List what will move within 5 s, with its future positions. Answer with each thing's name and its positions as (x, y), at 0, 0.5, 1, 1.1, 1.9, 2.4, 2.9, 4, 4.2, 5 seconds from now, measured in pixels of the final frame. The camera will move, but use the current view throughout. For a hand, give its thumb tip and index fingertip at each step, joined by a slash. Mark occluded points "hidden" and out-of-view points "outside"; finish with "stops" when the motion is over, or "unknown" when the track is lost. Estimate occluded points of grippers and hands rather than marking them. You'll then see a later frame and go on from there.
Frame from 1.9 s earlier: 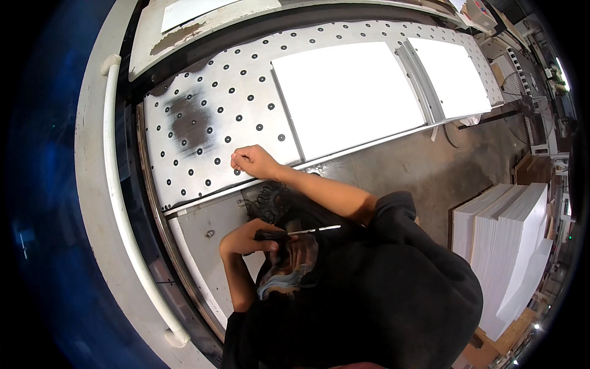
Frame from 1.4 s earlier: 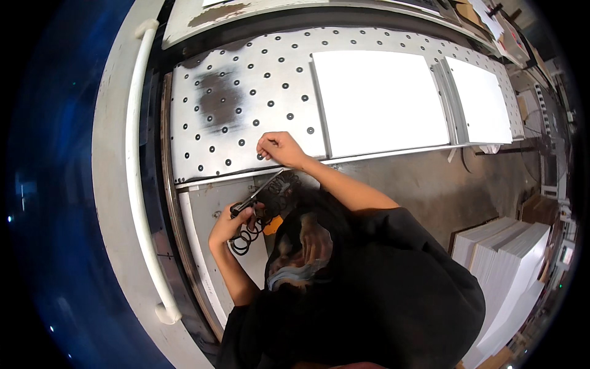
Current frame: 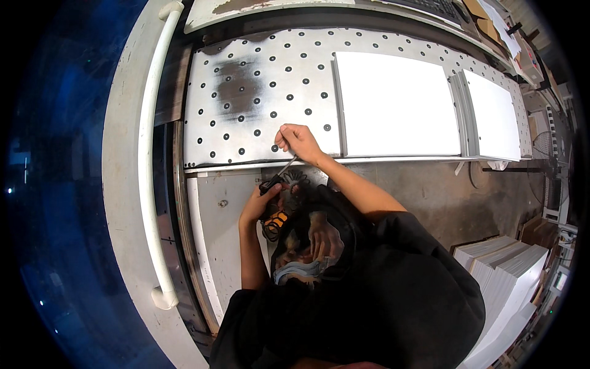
black air blow gun: (270, 184) (262, 184) (240, 176) (242, 172) (310, 165) (316, 149) (295, 144) (201, 145) (232, 185) (151, 268)
white panel: hidden (209, 69) (209, 69) (209, 69) (209, 67) (223, 86) (234, 103) stops
left hand: (280, 183)/(287, 189) (272, 183)/(280, 186) (251, 171)/(258, 174) (258, 167)/(259, 161) (242, 93)/(225, 82) (265, 123)/(251, 108) (293, 159)/(283, 138) (204, 136)/(214, 146) (239, 179)/(246, 186) (150, 248)/(142, 259)
right hand: (281, 128)/(278, 143) (282, 131)/(285, 141) (277, 161)/(269, 151) (272, 179)/(260, 161) (307, 184)/(307, 181) (314, 163)/(316, 161) (294, 158)/(297, 137) (300, 130)/(299, 119) (306, 126)/(302, 120) (303, 133)/(299, 124)

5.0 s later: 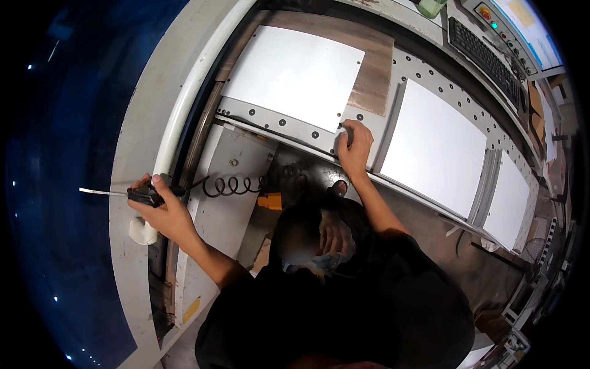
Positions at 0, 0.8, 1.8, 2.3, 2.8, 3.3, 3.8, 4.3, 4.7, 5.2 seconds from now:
brown wooden board: (371, 70) (371, 70) (371, 70) (371, 70) (371, 70) (371, 70) (370, 63) (316, 49) (300, 42) (290, 41)
white panel: (295, 77) (299, 70) (411, 135) (483, 206) (508, 212) (509, 201) stops
left hand: (153, 175)/(138, 182) (252, 83)/(231, 70) (335, 95)/(329, 101) (446, 202)/(445, 179) (404, 157)/(410, 144) (367, 126)/(368, 114) (340, 112)/(336, 95) (306, 88)/(279, 65) (282, 75)/(259, 55) (269, 72)/(249, 53)
right hand: (346, 134)/(347, 123) (330, 131)/(342, 116) (427, 212)/(433, 204) (468, 238)/(470, 237) (485, 227)/(485, 243) (488, 220)/(488, 236) (491, 225)/(495, 239) (458, 185)/(471, 184) stops

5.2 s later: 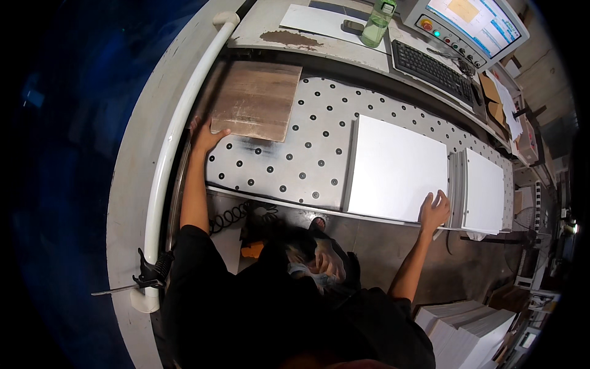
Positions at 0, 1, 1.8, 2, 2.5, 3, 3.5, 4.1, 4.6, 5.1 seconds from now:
brown wooden board: (245, 100) (262, 103) (262, 103) (262, 103) (262, 103) (258, 101) (258, 101) (260, 107) (266, 100) (262, 96)
white panel: (399, 169) (240, 105) (218, 91) stops
left hand: (230, 132)/(209, 115) (248, 144)/(216, 139) (223, 118)/(197, 115) (220, 117)/(198, 113) (213, 116)/(186, 118) (220, 117)/(193, 116) (219, 119)/(192, 118) (213, 121)/(187, 123) (215, 121)/(189, 122) (219, 121)/(192, 121)
right hand: (430, 195)/(440, 191) (293, 183)/(299, 165) (291, 184)/(296, 165) (295, 184)/(300, 166) (292, 183)/(298, 164) (285, 146)/(291, 122) (282, 143)/(282, 124) (231, 142)/(228, 118) stops

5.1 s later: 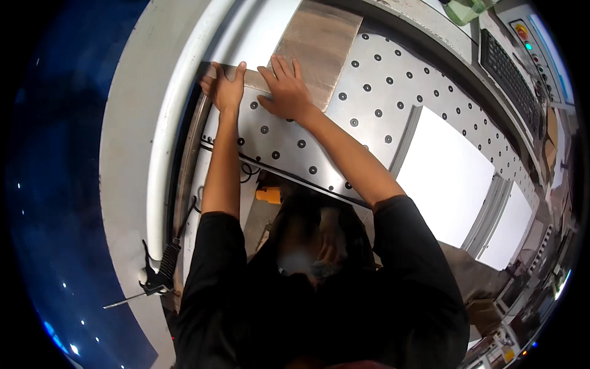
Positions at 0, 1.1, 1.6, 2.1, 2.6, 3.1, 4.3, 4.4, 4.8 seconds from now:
brown wooden board: (306, 54) (275, 132) stops
white panel: (247, 32) (234, 48) stops
left hand: (246, 66)/(212, 63) (256, 88)/(236, 73) (258, 113)/(241, 97) (253, 115)/(243, 100) (257, 127)/(246, 110) (256, 127)/(245, 110) unknown
right hand: (261, 96)/(262, 68) (301, 152)/(306, 131) stops

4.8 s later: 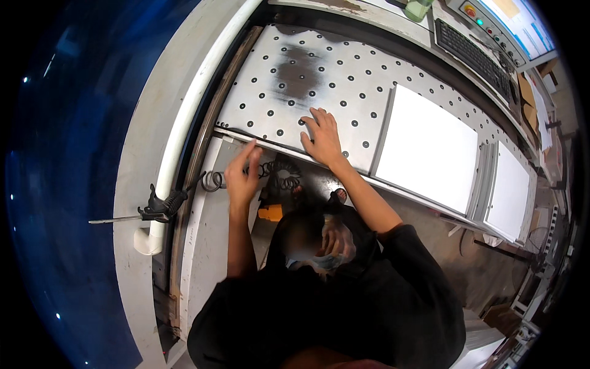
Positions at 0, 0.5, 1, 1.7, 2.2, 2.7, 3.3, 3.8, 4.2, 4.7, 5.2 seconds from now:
black air blow gun: (160, 208) (160, 208) (151, 195) (205, 184) (384, 138) (364, 186) (378, 148) (258, 145) (240, 104) (311, 173) (128, 181)
white panel: (252, 40) (252, 40) (252, 40) (252, 40) (252, 40) (279, 44) (298, 87) (302, 91) stops
left hand: (257, 153)/(254, 141) (158, 236)/(132, 242) (155, 177)/(116, 191) (213, 173)/(177, 153) (326, 133)/(297, 95) (306, 76)/(293, 60) (326, 141)/(316, 118) (252, 130)/(261, 127) (241, 88)/(250, 93) (328, 180)/(333, 174) (143, 157)/(115, 153)

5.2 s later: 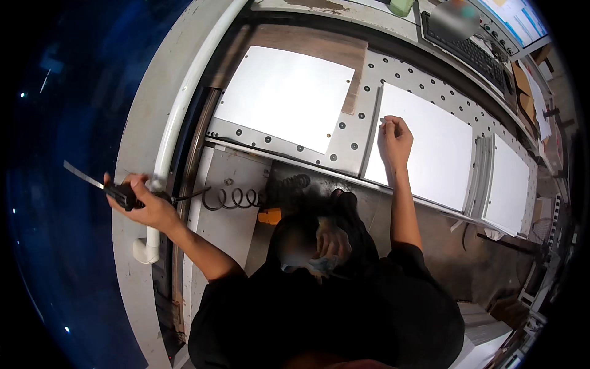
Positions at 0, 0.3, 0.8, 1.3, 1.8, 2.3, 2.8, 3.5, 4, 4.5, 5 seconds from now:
black air blow gun: (124, 196) (144, 202) (155, 206) stops
brown wooden board: (327, 48) (327, 48) (327, 48) (327, 48) (327, 48) (327, 48) (327, 48) (288, 60) (268, 58) (266, 59) (300, 30)
white panel: (286, 97) (286, 97) (290, 91) (291, 96) (436, 148) (490, 200) (500, 187) (511, 184) stops
white panel: (423, 147) (423, 147) (423, 147) (423, 147) (423, 147) (423, 147) (423, 147) (424, 146) (418, 140) (362, 104) (267, 70)
left hand: (135, 174)/(110, 172) (144, 197)/(115, 209) (234, 101)/(217, 89) (222, 89)/(221, 100) (370, 108)/(369, 109) (444, 189)/(450, 165) (320, 110)/(319, 93) (286, 100)/(268, 80) (255, 95)/(240, 74) (250, 83)/(235, 74) (243, 102)/(217, 104)
right hand: (389, 122)/(384, 120) (392, 123)/(387, 122) (308, 163)/(325, 135) (331, 147)/(338, 126) (457, 228)/(458, 211) (483, 222)/(487, 239) (498, 213)/(501, 231) (447, 177)/(462, 175) (448, 172)/(458, 170) (406, 128)/(417, 123) (319, 127)/(328, 110)

